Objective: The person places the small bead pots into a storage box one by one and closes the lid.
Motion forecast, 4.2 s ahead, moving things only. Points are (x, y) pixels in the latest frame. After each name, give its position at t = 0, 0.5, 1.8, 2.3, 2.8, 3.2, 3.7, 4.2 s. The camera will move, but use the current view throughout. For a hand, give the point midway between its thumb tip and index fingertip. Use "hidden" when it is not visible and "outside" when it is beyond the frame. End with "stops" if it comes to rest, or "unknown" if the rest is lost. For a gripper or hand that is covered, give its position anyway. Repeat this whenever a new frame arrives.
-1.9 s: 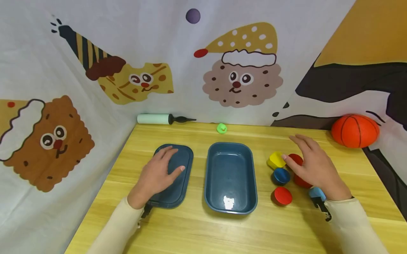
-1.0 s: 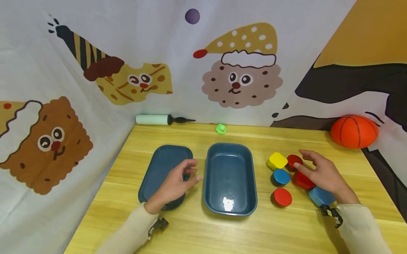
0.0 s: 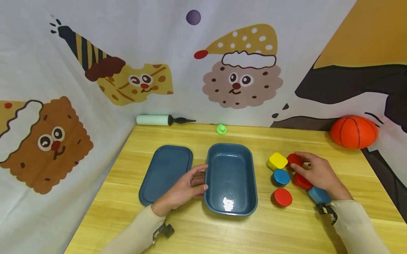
round red bead pot: (294, 161) (294, 155) (226, 188) (216, 200) stops
right hand: (295, 160) (296, 156) (223, 189) (214, 203) (218, 196) (237, 179) (282, 163) (315, 161)

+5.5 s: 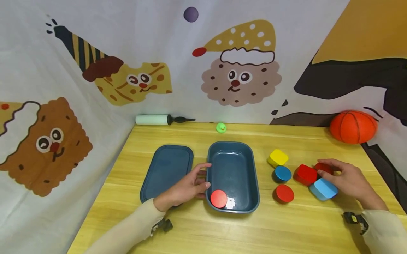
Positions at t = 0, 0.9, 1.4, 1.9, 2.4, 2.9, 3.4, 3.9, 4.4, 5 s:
round red bead pot: (323, 169) (307, 160) (275, 159) (250, 168) (240, 186) (237, 196) stops
right hand: (319, 166) (305, 160) (273, 161) (247, 171) (237, 190) (235, 202) (233, 198) (247, 182) (288, 173) (318, 173)

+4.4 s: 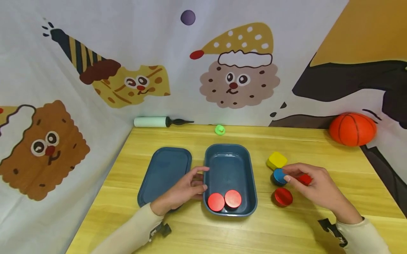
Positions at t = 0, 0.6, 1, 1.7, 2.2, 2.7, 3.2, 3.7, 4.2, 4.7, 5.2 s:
square light blue bead pot: (318, 193) (318, 193) (320, 192) (328, 185) (312, 168) (272, 158) (240, 165) (219, 176) (213, 184) stops
right hand: (286, 176) (317, 175) (321, 184) (328, 182) (312, 168) (272, 158) (239, 166) (217, 177) (210, 185) (215, 180) (253, 164)

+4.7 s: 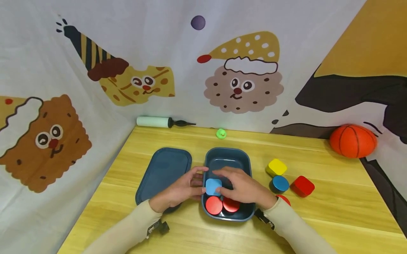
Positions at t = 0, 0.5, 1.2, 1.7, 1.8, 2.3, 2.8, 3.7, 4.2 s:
square red bead pot: (303, 186) (303, 186) (303, 186) (304, 185) (303, 185) (306, 180) (290, 170) (250, 168) (236, 176)
right hand: (215, 183) (253, 169) (295, 172) (304, 183) (305, 184) (307, 178) (292, 170) (250, 170) (234, 177)

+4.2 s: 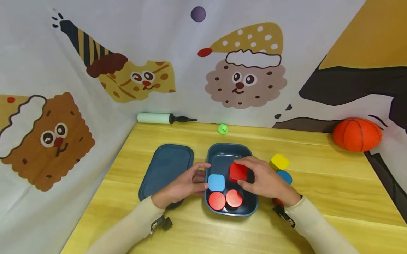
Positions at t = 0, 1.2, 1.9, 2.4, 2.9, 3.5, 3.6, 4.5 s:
square red bead pot: (238, 172) (234, 182) stops
square yellow bead pot: (279, 162) (279, 162) (279, 162) (279, 162) (279, 161) (277, 158) (277, 157) (259, 150)
right hand: (237, 173) (234, 179) (263, 164) (280, 154) (276, 156) (274, 154) (273, 153) (256, 148)

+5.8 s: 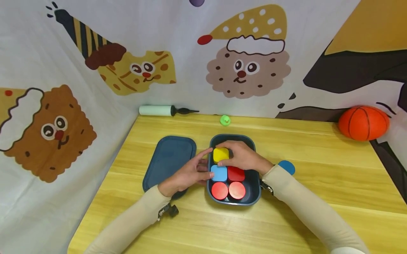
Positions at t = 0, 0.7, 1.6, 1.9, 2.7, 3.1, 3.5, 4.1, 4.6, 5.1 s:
round blue bead pot: (287, 167) (287, 167) (287, 167) (287, 167) (286, 170) (286, 170) (285, 161) (265, 149) (249, 149) (237, 155)
right hand: (218, 157) (222, 155) (270, 144) (281, 151) (288, 169) (289, 170) (287, 161) (267, 149) (247, 149) (234, 156)

